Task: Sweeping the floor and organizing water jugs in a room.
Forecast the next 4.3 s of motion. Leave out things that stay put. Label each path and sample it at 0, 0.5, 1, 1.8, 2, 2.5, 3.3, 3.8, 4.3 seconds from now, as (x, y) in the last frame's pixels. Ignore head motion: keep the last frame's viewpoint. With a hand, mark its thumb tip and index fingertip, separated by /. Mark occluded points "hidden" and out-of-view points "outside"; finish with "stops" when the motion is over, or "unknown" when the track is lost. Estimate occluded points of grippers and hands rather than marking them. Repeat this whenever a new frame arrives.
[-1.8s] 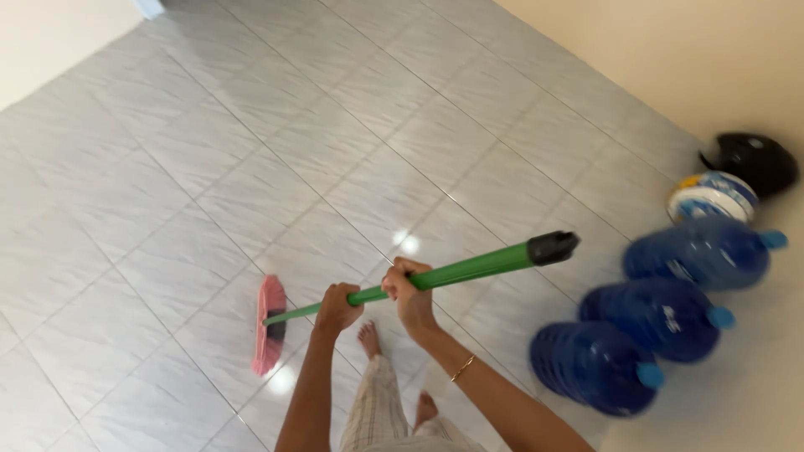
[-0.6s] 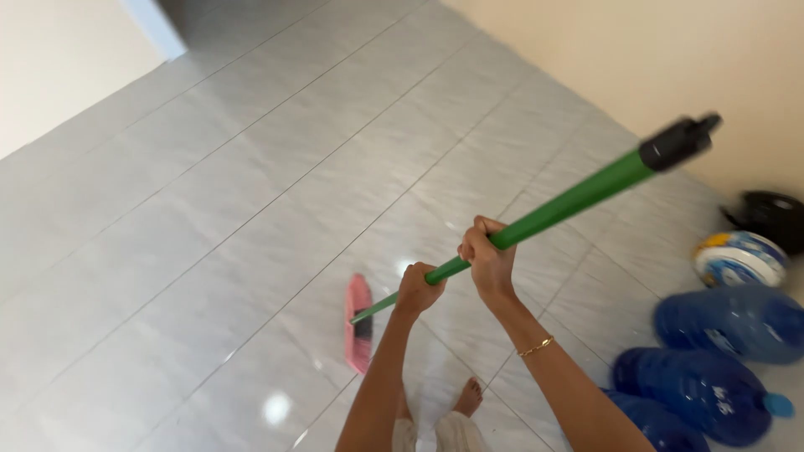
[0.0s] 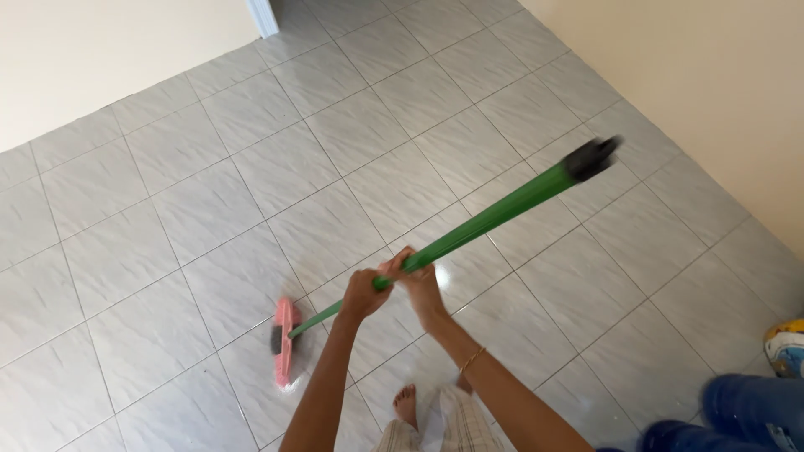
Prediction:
green-handled broom with pink head: (392, 275) (570, 124) (557, 144) (386, 140) (413, 66) outside (343, 60) outside outside
left hand: (390, 282)/(381, 288) (564, 158)/(542, 162) (541, 174)/(534, 175) (375, 168)/(374, 170) (408, 106)/(403, 106) (423, 44)/(417, 48) (339, 97)/(341, 94) outside outside
right hand: (382, 266)/(396, 272) (595, 30)/(615, 66) (584, 84)/(596, 101) (407, 93)/(411, 103) outside outside (350, 4)/(360, 11) outside outside

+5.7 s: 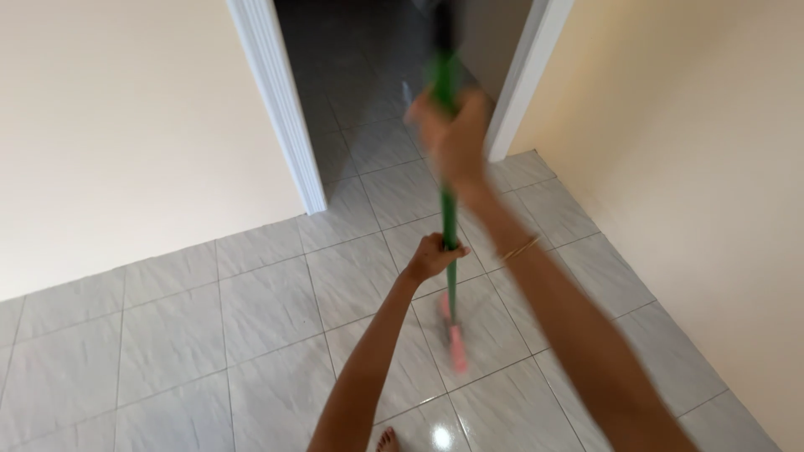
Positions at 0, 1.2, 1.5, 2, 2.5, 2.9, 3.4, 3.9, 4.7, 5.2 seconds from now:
green-handled broom with pink head: (450, 229) (401, 165) (442, 105) (428, 130) (396, 142) (404, 32) (355, 22) (330, 37) (327, 46) (312, 11)
left hand: (469, 251)/(457, 257) (394, 208)/(384, 210) (450, 151)/(443, 155) (422, 172)/(414, 175) (379, 186)/(376, 192) (407, 87)/(400, 91) (379, 67)/(378, 70) (341, 84)/(337, 88) (332, 87)/(332, 95) (330, 51)/(325, 56)
right hand: (418, 101)/(432, 101) (439, 29)/(447, 51) outside (444, 32)/(456, 43) (432, 52)/(442, 61) outside outside outside outside outside

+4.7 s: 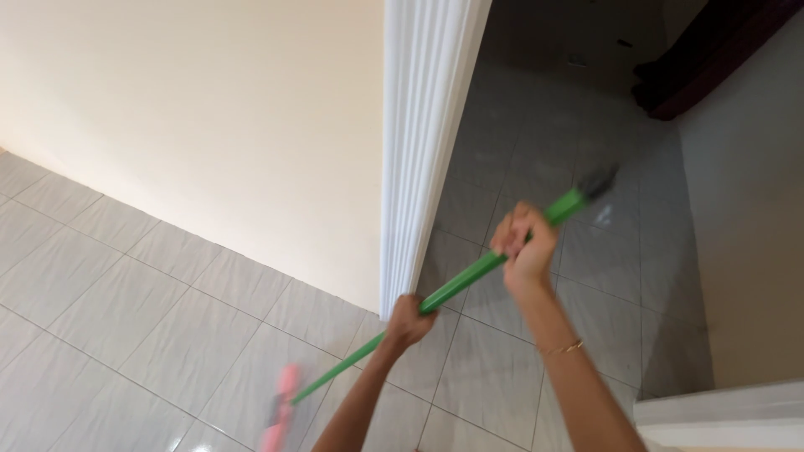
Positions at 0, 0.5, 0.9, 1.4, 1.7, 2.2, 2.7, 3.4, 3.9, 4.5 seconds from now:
green-handled broom with pink head: (442, 295) (447, 252) (374, 237) (265, 234) (254, 192) (192, 210) (123, 220) outside outside outside
left hand: (434, 312)/(428, 321) (463, 272)/(452, 273) (389, 263)/(375, 267) (286, 249)/(278, 248) (287, 218)/(280, 226) (245, 240)/(235, 243) (161, 246)/(152, 248) outside (30, 352)/(49, 360) outside
right hand: (520, 221)/(531, 238) (441, 178)/(453, 195) (366, 171)/(377, 191) (254, 198)/(262, 206) (229, 109)/(240, 132) (111, 133)/(119, 147) (78, 169)/(92, 172) outside outside outside

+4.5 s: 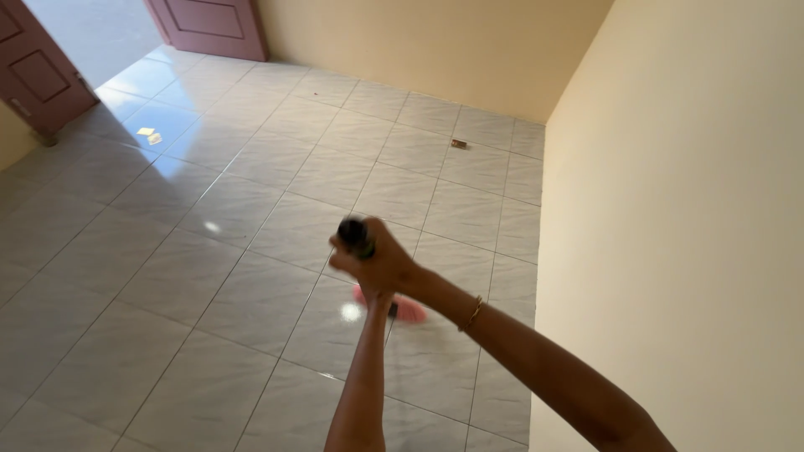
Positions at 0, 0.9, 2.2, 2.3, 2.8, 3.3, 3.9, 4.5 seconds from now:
green-handled broom with pink head: (364, 249) (262, 275) (234, 126) (249, 131) (210, 202) (205, 153) (175, 104) (76, 121)
left hand: (373, 243)/(364, 250) (280, 289)/(271, 309) (257, 146)/(257, 155) (279, 146)/(275, 159) (228, 229)/(225, 247) (227, 185)/(225, 200) (227, 130)/(220, 129) (120, 153)/(113, 172)
right hand: (334, 253)/(357, 251) (240, 158)/(246, 179) (184, 115)/(200, 114) (185, 68)/(184, 62) (175, 100)/(184, 113) (160, 63)/(173, 70) (129, 86)/(147, 79) outside/(11, 17)

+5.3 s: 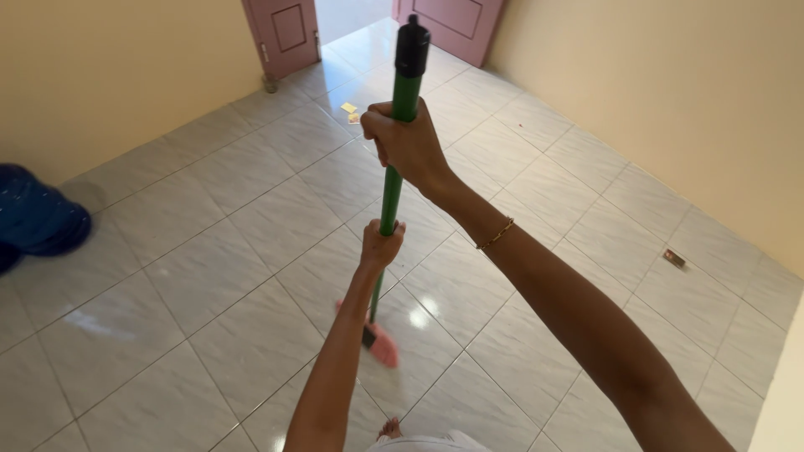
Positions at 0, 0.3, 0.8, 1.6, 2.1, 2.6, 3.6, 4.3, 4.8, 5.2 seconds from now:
green-handled broom with pink head: (389, 211) (397, 202) (387, 123) (366, 130) (388, 77) (329, 56) (273, 45) (247, 23) (238, 51) outside
left hand: (403, 224)/(396, 241) (415, 204)/(409, 222) (400, 148)/(391, 169) (368, 161)/(362, 175) (400, 102)/(396, 119) (341, 93)/(333, 109) (306, 76)/(302, 92) (277, 63)/(268, 78) (251, 85)/(246, 96) (289, 19)/(286, 35)
right hand: (369, 121)/(377, 145) (361, 129)/(375, 152) outside (364, 29)/(373, 39) (360, 2)/(378, 15) outside outside outside outside outside

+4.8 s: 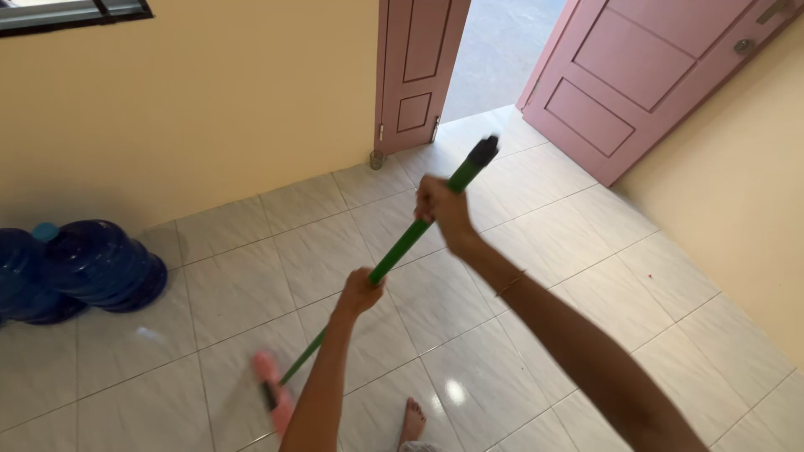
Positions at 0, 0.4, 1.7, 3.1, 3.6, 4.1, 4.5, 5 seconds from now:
green-handled broom with pink head: (388, 262) (450, 194) (361, 166) (448, 60) (396, 106) (467, 55) (498, 31) (503, 5)
left hand: (385, 276)/(374, 285) (456, 211)/(446, 227) (358, 192)/(351, 198) (460, 88)/(447, 103) (390, 132)/(384, 138) (459, 90)/(456, 98) (498, 66)/(493, 75) (508, 39)/(499, 54)
right hand: (422, 185)/(424, 200) (447, 109)/(449, 127) (395, 105)/(402, 114) outside (433, 45)/(438, 51) outside outside outside

